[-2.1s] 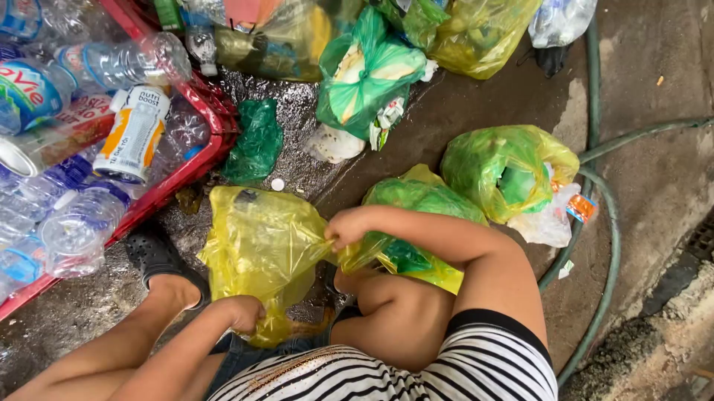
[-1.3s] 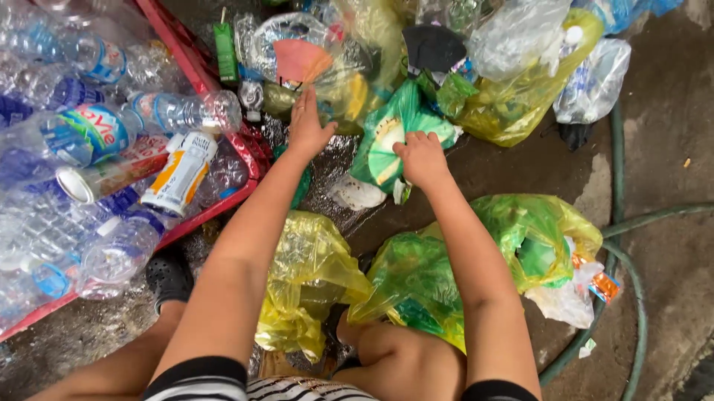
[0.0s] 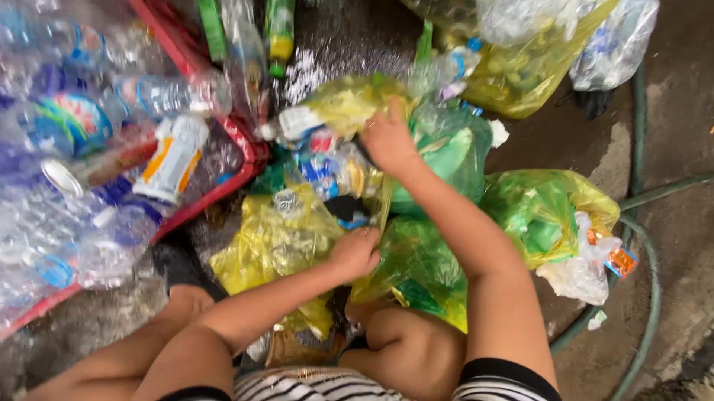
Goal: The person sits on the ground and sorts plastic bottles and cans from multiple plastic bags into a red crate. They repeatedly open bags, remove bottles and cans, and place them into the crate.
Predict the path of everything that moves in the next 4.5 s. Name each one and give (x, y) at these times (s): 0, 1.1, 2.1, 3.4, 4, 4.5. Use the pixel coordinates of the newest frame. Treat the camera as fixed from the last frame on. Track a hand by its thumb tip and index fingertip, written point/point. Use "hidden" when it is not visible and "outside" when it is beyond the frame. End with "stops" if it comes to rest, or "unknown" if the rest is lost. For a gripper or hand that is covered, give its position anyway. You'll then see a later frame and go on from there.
yellow bag of mixed waste: (351, 123) (363, 153) stops
clear bottle with blue label: hidden (306, 195) (164, 301) (32, 299) (71, 243) outside
white bottle cap: hidden hidden hidden (154, 237) (192, 179) (231, 140)
blue printed plastic wrapper: (321, 173) (298, 175) (269, 273) stops
left hand: (374, 255)/(372, 241) (292, 222)/(278, 194) outside outside outside outside
right hand: (370, 142)/(371, 139) (332, 195)/(324, 181) (261, 164)/(268, 200) (168, 250)/(166, 227) (194, 182)/(186, 165) (218, 146)/(223, 128)

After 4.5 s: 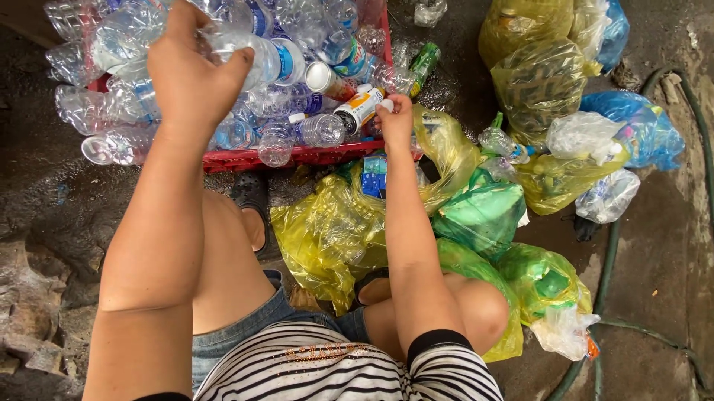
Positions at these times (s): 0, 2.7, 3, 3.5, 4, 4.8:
yellow plastic bag: (327, 239) (327, 239) (322, 206) (333, 205) (329, 204) (324, 207)
clear bottle with purple label: hidden (419, 158) (415, 219) hidden hidden hidden
blue printed plastic wrapper: (376, 176) (376, 176) (376, 176) (376, 176) (380, 155) (384, 151)
left hand: (245, 48)/(207, 32) (354, 139)/(356, 127) (337, 272)/(359, 255) (332, 229)/(340, 236) (344, 239)/(350, 221) (350, 261)/(371, 231)
right hand: (377, 104)/(387, 97) (442, 152)/(459, 135) (422, 222)/(436, 203) (345, 242)/(342, 214) (396, 156)/(394, 145) (420, 146)/(433, 132)

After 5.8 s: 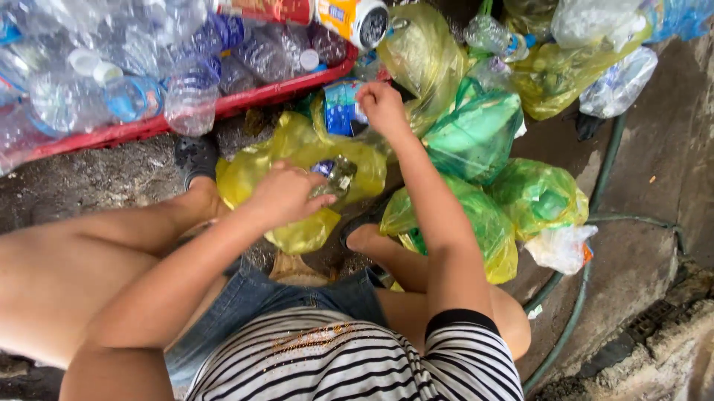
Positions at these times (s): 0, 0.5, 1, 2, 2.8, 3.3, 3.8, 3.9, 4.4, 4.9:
yellow plastic bag: (299, 178) (306, 177) (304, 186) (287, 243) (287, 243) (287, 243) (287, 243) (287, 243) (282, 198) (295, 197)
small clear bottle with blue label: hidden hidden (400, 83) (345, 127) (328, 108) (308, 114) (273, 76) (248, 65) stops
clear bottle with light blue label: hidden hidden hidden hidden hidden hidden hidden hidden (360, 129) (341, 173)
blue printed plastic wrapper: (344, 108) (344, 127) stops
left hand: (331, 210)/(318, 193) (335, 181)/(336, 165) (339, 169)/(339, 138) (277, 114)/(283, 97) (257, 69)/(267, 90) (248, 67)/(251, 77) (199, 101)/(200, 88) (210, 105)/(215, 95) (316, 237)/(338, 213) (304, 211)/(323, 195)
right hand: (363, 102)/(355, 107) (336, 76)/(332, 58) (419, 86)/(455, 55) (397, 141)/(391, 126) (348, 134)/(391, 100) (332, 107)/(370, 73) (274, 78)/(315, 5) (255, 86)/(288, 2) (398, 133)/(429, 115) (366, 164)/(366, 161)

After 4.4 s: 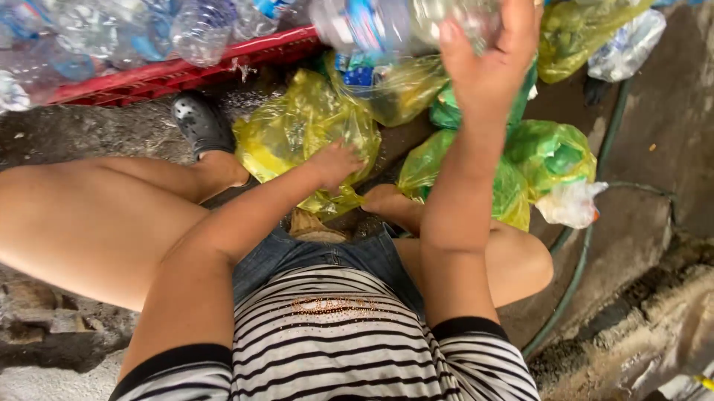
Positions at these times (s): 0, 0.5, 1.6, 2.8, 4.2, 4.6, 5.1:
yellow plastic bag: (307, 139) (320, 135) (297, 116) (297, 116) (303, 129) stops
yellow bag of mixed waste: (390, 84) (390, 84) (427, 41) (426, 31) (416, 40) stops
clear bottle with light blue label: (402, 22) (362, 123) hidden hidden hidden hidden hidden
clear bottle with red label: hidden (391, 23) (391, 23) (383, 51) hidden hidden hidden
green bottle with yellow label: hidden hidden hidden hidden (416, 42) (425, 97) hidden
blue printed plastic wrapper: (359, 69) (359, 69) (364, 65) (366, 110) (389, 67) stops
left hand: (336, 189)/(357, 166) (327, 156)/(345, 143) (359, 108)/(363, 93) (360, 157)/(355, 157) (298, 144)/(290, 137) (304, 131)/(303, 129) (314, 142)/(307, 136)
right hand: (439, 24)/(472, 0) (387, 114)/(387, 110) (420, 80)/(430, 75) (375, 79)/(377, 73) (401, 77)/(408, 46) (460, 86)/(456, 75) (372, 88)/(363, 88)

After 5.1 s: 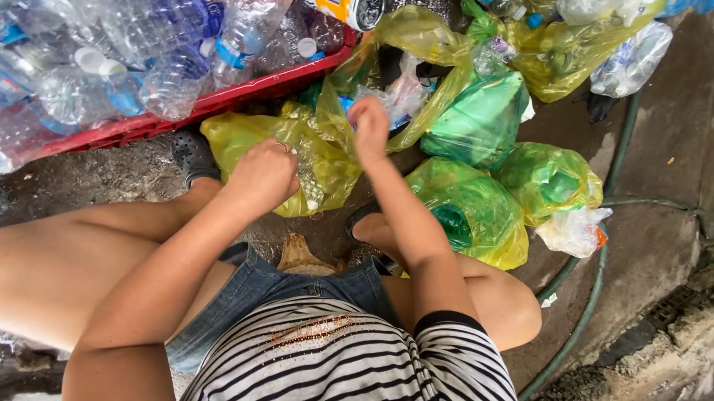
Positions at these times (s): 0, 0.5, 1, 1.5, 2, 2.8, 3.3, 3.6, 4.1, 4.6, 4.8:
yellow bag of mixed waste: (396, 78) (399, 76) (408, 61) (416, 81) (336, 205) stops
clear water bottle with blue label: hidden (422, 85) (419, 84) (422, 110) (423, 148) (360, 77) (386, 62) (398, 62) (277, 74) (352, 114) (381, 129)
blue printed plastic wrapper: (363, 109) (370, 126) (397, 134) stops
left hand: (294, 181)/(287, 175) (344, 150)/(355, 129) (353, 179)/(352, 178) (365, 164)/(368, 140) (379, 129)/(370, 106) (278, 1)/(277, 24) (303, 6)/outside (306, 6)/outside unknown
right hand: (357, 116)/(347, 116) (373, 110)/(365, 102) (384, 88)/(403, 89) (468, 105)/(478, 82) (476, 144)/(448, 129) (424, 119)/(445, 72) (451, 98)/(461, 57) (466, 94)/(470, 59) (312, 52)/(314, 5) (331, 83)/(330, 25) (374, 155)/(388, 88)

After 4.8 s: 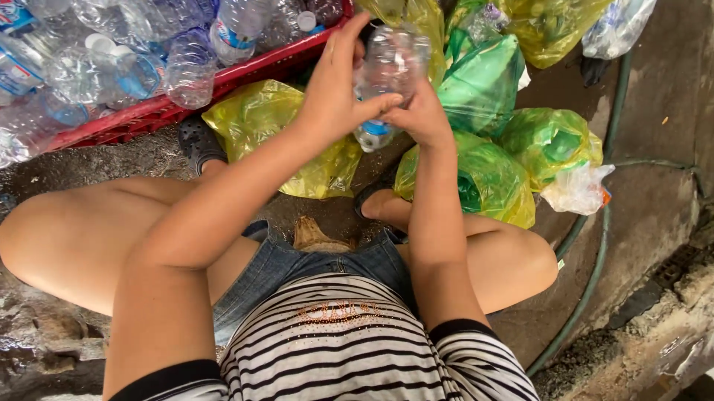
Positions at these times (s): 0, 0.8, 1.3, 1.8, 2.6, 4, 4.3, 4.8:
yellow plastic bag: (281, 139) (272, 122) (274, 121) (280, 139) stops
yellow bag of mixed waste: (411, 39) (411, 39) (377, 41) (389, 25) (404, 39) (346, 88) stops
clear bottle with blue and pink label: hidden hidden hidden hidden (403, 84) (262, 19) (221, 12) (282, 44)
white bottle cap: hidden hidden hidden hidden hidden outside outside (415, 16)
left hand: (389, 102)/(362, 35) (284, 155)/(304, 149) (329, 160)/(321, 150) (344, 128)/(360, 108) (366, 125)/(371, 71) (156, 35)/(192, 38) (110, 26)/(148, 25) (192, 61)/(233, 75)
right hand: (379, 119)/(388, 54) (316, 150)/(301, 131) (409, 65)/(409, 64) (402, 84)/(408, 89) (446, 70)/(450, 83) outside outside (400, 34)/(416, 13)

